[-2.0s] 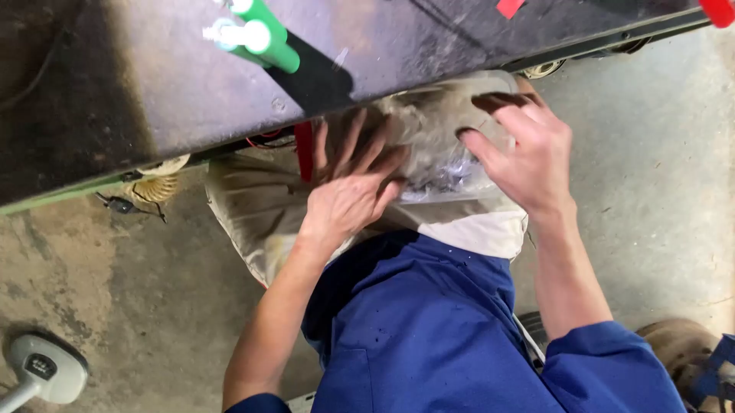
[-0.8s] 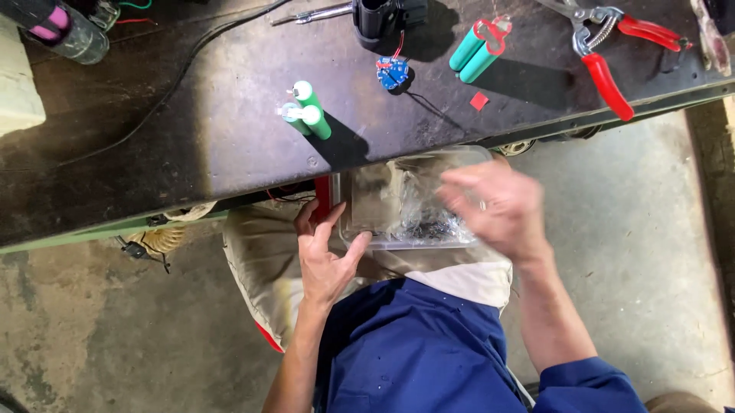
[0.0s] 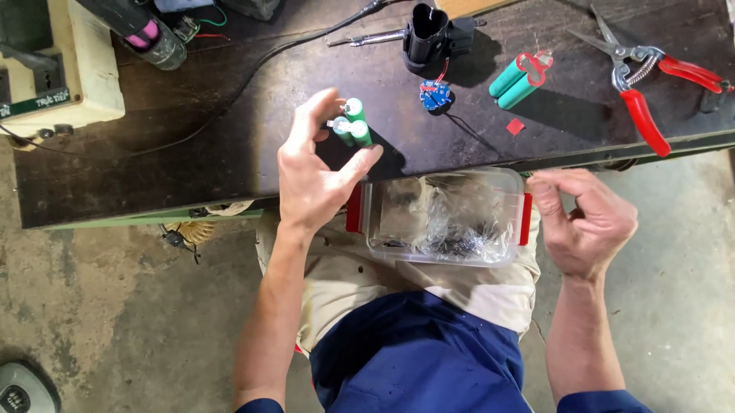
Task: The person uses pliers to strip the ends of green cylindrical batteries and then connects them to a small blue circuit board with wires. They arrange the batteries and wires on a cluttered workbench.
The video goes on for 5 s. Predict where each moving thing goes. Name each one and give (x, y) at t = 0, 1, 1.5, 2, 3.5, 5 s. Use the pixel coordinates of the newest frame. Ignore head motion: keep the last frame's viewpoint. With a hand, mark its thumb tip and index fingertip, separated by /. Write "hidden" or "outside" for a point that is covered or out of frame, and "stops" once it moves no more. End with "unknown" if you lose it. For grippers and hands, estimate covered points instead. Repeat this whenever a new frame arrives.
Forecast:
green three-cell battery pack: (353, 125) (351, 130) (354, 134) (350, 139) (380, 266) (367, 250)
red-handled shears: (634, 69) (642, 67) (674, 237) (486, 165) (439, 235) (447, 234)
left hand: (375, 151)/(335, 93) (377, 137)/(337, 70) (378, 157)/(370, 132) (377, 161)/(359, 140) (398, 271)/(392, 255) (387, 258)/(379, 242)
right hand: (541, 177)/(538, 185) (630, 107)/(695, 59) (612, 242)/(663, 197) (538, 194)/(508, 135) (410, 251)/(422, 238) (443, 254)/(449, 223)

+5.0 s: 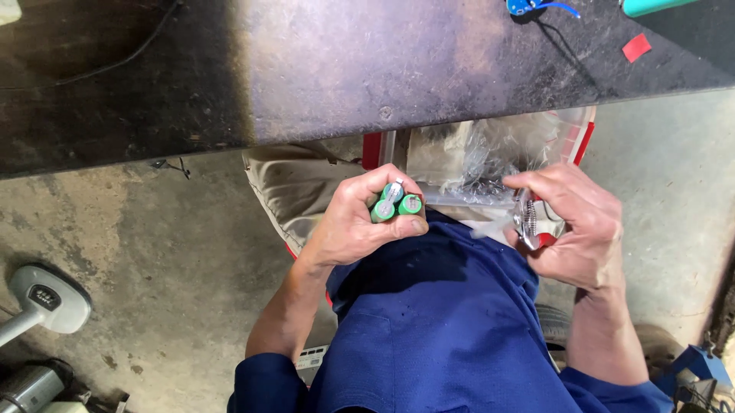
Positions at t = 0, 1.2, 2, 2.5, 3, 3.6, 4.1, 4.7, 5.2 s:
green three-cell battery pack: (395, 203) (403, 211) (407, 215) (402, 208) (404, 208) (409, 219) (404, 211) (380, 22) (357, 19)
red-handled shears: (520, 215) (483, 216) (479, 213) (477, 213) (475, 211) (473, 212) (534, 206) outside outside
left hand: (426, 224)/(417, 203) (441, 233)/(439, 203) (442, 215)/(451, 208) (441, 211)/(451, 214) (439, 207)/(442, 218) (435, 207)/(439, 217) (421, 190)/(421, 196) outside (229, 10)/(232, 25)
right hand: (498, 223)/(509, 181) (488, 211)/(490, 204) (495, 205)/(491, 200) (509, 213)/(487, 195) (508, 216)/(491, 192) (505, 215)/(490, 196) (527, 209)/(542, 180) outside outside/(720, 121)

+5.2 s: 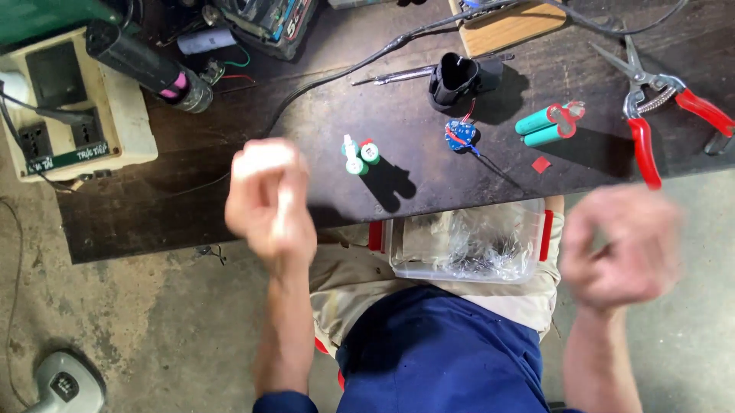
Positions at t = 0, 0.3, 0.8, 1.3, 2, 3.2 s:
green three-cell battery pack: (359, 156) (359, 156) (359, 156) (359, 156) (362, 163) (362, 172)
red-handled shears: (652, 98) (652, 98) (652, 98) (652, 98) (652, 98) (662, 109)
left hand: (294, 165)/(296, 172) (436, 222)/(446, 216) (458, 182)/(462, 172) (439, 193)/(450, 183) (390, 170)/(379, 154) (399, 181)/(381, 166)
right hand: (590, 212)/(581, 208) (465, 243)/(470, 243) (524, 225)/(526, 223) (519, 224)/(520, 222) (615, 179)/(672, 144) (631, 135)/(699, 91)

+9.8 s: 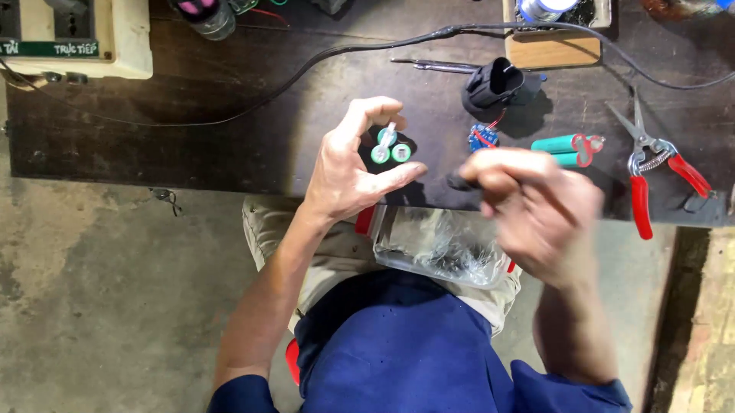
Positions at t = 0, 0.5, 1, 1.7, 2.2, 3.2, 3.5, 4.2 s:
green three-cell battery pack: (389, 147) (394, 146) (394, 146) (394, 148) (393, 147) (393, 146) (391, 148) (389, 163)
metal file with black handle: (488, 178) (486, 142) (476, 141) (465, 161) (453, 134) hidden hidden (462, 164)
left hand: (423, 168)/(398, 123) (409, 163)/(384, 119) (406, 152)/(387, 124) (403, 154)/(386, 127) (404, 152)/(385, 126) (409, 149)/(385, 124) (419, 159)/(391, 121) (405, 172)/(399, 158)
right hand: (487, 182)/(490, 166) (458, 150)/(467, 126) (440, 160)/(464, 125) (417, 161)/(431, 138) (420, 144)/(434, 122) (470, 176)/(484, 155) (699, 320)/(694, 283) (415, 179)/(436, 152)

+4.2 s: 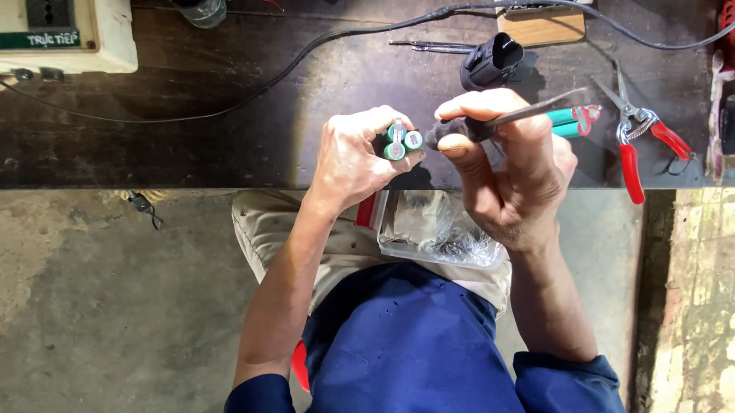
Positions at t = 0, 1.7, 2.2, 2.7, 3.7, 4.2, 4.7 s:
red-handled shears: (637, 125) (637, 125) (637, 125) (657, 137) (711, 169) stops
clear plastic box with red latches: (442, 228) (442, 228) (442, 228) (442, 228) (458, 224) (444, 221) hidden
metal file with black handle: (500, 120) (667, 90) hidden hidden hidden hidden hidden
left hand: (417, 150)/(411, 135) (415, 158)/(417, 142) (415, 165)/(422, 137) (414, 150)/(417, 118) (455, 189)/(458, 186) (435, 213)/(435, 212) (363, 202)/(365, 192)
right hand: (450, 141)/(472, 111) (657, 93)/(671, 76) unknown

